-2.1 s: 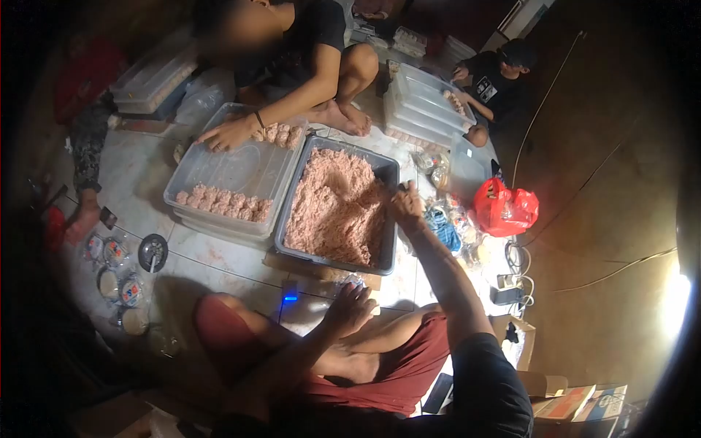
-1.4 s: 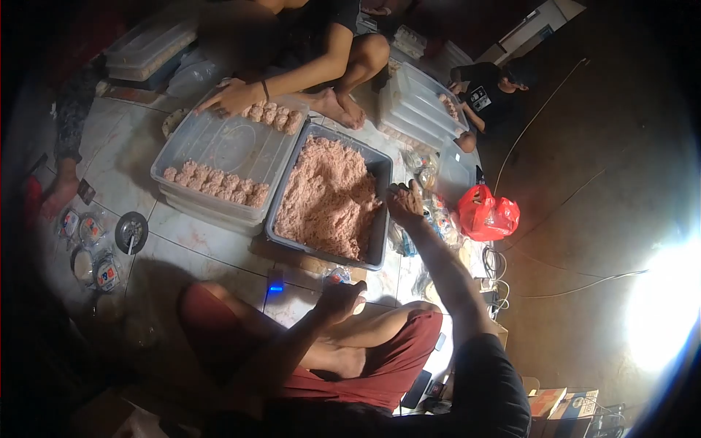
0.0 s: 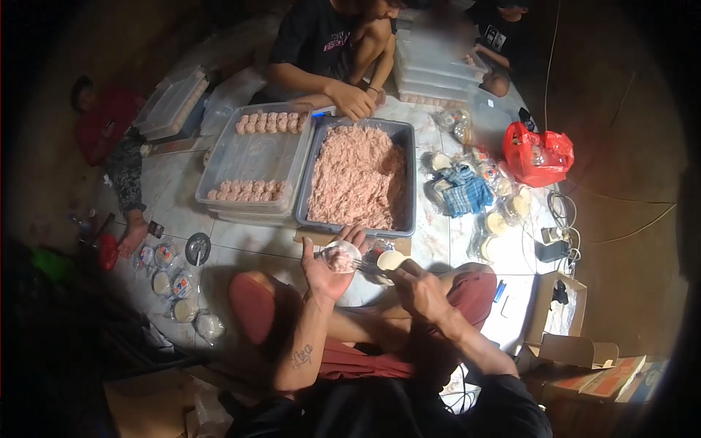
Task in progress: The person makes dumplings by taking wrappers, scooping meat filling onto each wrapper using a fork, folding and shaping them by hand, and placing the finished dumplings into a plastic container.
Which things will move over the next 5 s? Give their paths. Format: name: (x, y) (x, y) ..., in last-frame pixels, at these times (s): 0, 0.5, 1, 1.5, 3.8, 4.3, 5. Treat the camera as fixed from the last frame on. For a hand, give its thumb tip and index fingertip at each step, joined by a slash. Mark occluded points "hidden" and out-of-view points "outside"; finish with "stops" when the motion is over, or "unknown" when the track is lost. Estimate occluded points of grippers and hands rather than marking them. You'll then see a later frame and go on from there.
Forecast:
metal fork: (370, 268) (373, 263) (362, 202) (378, 255) (397, 269) (387, 266) (390, 273)
dumpling wrapper with meat filling: (342, 257) (351, 267) (357, 274) (354, 267) (343, 264) (351, 264) (342, 270)
left hand: (304, 234)/(350, 224) (316, 240)/(372, 250) (340, 250)/(356, 252) (317, 240)/(364, 244) (363, 264)/(358, 263) (381, 279)/(361, 269) (371, 281)/(349, 265)
right hand: (399, 281)/(391, 274) (402, 274)/(386, 266) (370, 208)/(372, 207) (396, 252)/(387, 247) (399, 277)/(393, 273) (399, 281)/(397, 280) (400, 286)/(396, 283)

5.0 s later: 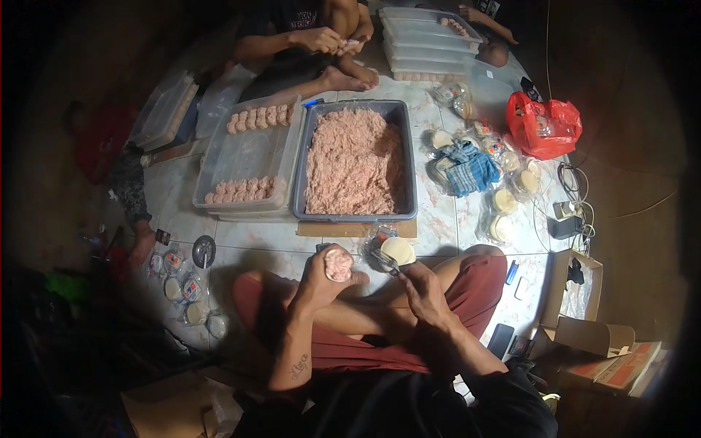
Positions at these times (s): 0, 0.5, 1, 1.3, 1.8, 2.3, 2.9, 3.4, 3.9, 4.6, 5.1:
metal fork: (389, 264) (369, 279) (372, 281) (387, 268) (386, 206) (382, 198) (359, 265) (368, 261) (357, 268) (378, 206) (362, 260)
dumpling wrapper with meat filling: (337, 264) (353, 271) (349, 265) (341, 258) (345, 270) (348, 264) (340, 258) (333, 256) (335, 264) (326, 268) (322, 268)
left hand: (368, 274)/(345, 259) (379, 277)/(363, 263) (380, 282)/(362, 260) (375, 273)/(357, 254) (370, 281)/(359, 273) (373, 273)/(361, 260) (363, 260)/(353, 248) (359, 264)/(348, 250) (358, 273)/(346, 254) (356, 275)/(342, 263) (353, 273)/(340, 262)
right hand: (400, 277)/(396, 273) (377, 289)/(370, 285) (380, 295)/(374, 293) (403, 287)/(400, 282) (404, 213)/(397, 205) (395, 202)/(393, 202) (392, 269)/(383, 264) (389, 271)/(382, 264) (385, 268)/(378, 262) (398, 212)/(395, 207) (386, 271)/(378, 265)

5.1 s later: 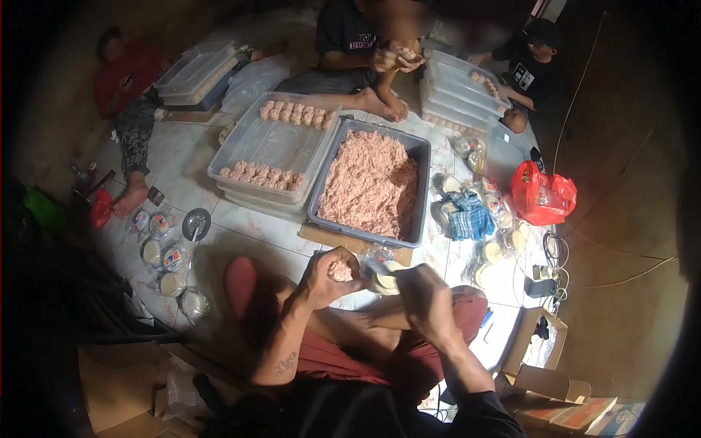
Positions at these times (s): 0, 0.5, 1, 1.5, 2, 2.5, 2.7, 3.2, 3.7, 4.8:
metal fork: (383, 270) (368, 273) (414, 273) (413, 267) (408, 269) (407, 268) (408, 268) (419, 272) (427, 200) (416, 181)
dumpling wrapper with meat filling: (341, 270) (346, 259) (239, 139) (233, 161) stops
left hand: (367, 282)/(357, 268) (363, 269)/(355, 251) (245, 147)/(243, 141) (252, 147)/(239, 157) (250, 149)/(238, 155) (258, 143)/(234, 151) (255, 140)/(234, 157) (253, 137)/(243, 142) (387, 293)/(390, 271) (389, 285)/(390, 281)
right hand: (402, 284)/(397, 278) (396, 279)/(394, 277) (428, 285)/(426, 281) (426, 277)/(424, 274) (421, 280)/(421, 275) (421, 277)/(420, 272) (422, 278)/(420, 273) (430, 274)/(429, 268) (427, 205)/(428, 206) (418, 177)/(420, 176)

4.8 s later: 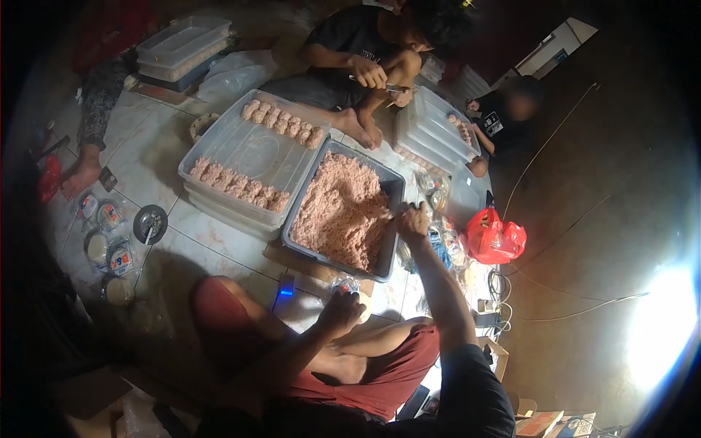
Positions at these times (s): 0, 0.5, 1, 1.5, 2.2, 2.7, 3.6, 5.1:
metal fork: (392, 217) (394, 244) (395, 288) (363, 319) (354, 316) (337, 242) (341, 318) (360, 313)
dumpling wrapper with meat filling: (360, 308) (360, 312) (361, 279) (320, 296) (324, 313) (314, 306) (321, 291) (342, 298)
left hand: (359, 316)/(359, 311) (365, 311)/(359, 305) (339, 264)/(366, 261) (288, 266)/(341, 261) (292, 277)/(342, 283) (289, 278)/(320, 287) (284, 270)/(326, 268) (355, 306)/(352, 292)
right hand: (396, 214)/(397, 212) (400, 254)/(400, 252) (402, 299)/(402, 293) (380, 332)/(372, 321) (369, 327)/(360, 315) (342, 247)/(341, 246) (357, 325)/(351, 315) (366, 325)/(356, 322)

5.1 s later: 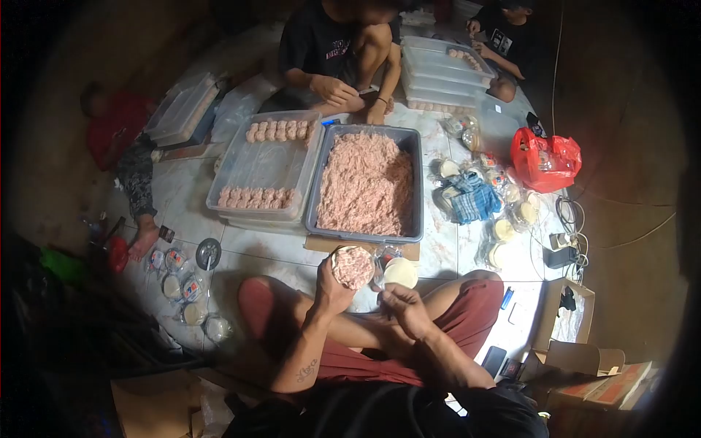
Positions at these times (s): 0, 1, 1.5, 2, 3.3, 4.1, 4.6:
metal fork: (378, 279) (387, 274) (376, 278) (382, 288) (388, 271) (393, 239) (379, 218)
left hand: (367, 272)/(361, 259) (380, 286)/(357, 267) (385, 287)/(370, 270) (380, 291)/(365, 266) (374, 284)/(365, 275) (371, 279)/(359, 268) (372, 278)/(360, 268)
right hand: (386, 290)/(377, 290) (400, 293)/(396, 288) (391, 292)/(386, 287) (387, 304)/(376, 305) (413, 293)/(403, 283) (409, 250)/(402, 245) (394, 222)/(392, 220)

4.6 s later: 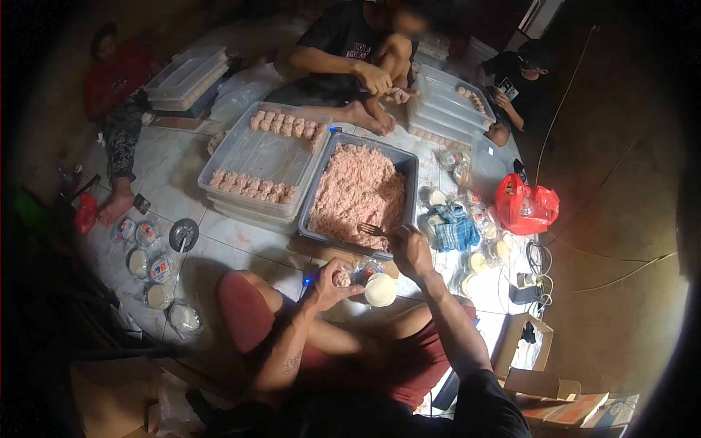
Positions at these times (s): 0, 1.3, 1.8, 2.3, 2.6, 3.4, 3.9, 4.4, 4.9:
metal fork: (378, 232) (360, 285) (448, 263) (445, 253) (445, 254) (406, 211) (400, 203) (397, 186) (363, 208)
dumpling wrapper with meat filling: (342, 278) (340, 275) (285, 174) (289, 178) (289, 182) (297, 182) stops
left hand: (362, 288)/(350, 277) (361, 282)/(350, 271) (303, 181)/(287, 165) (316, 160)/(300, 172) (329, 164)/(300, 171) (381, 300)/(384, 285) (390, 293)/(388, 291) stops
right hand: (392, 239)/(389, 236) (388, 292)/(385, 287) (449, 273)/(446, 275) (446, 265)/(443, 265) (444, 265)/(442, 266) (403, 212)/(404, 201) (395, 214)/(398, 211) (395, 200)/(392, 197) (375, 208)/(375, 206)

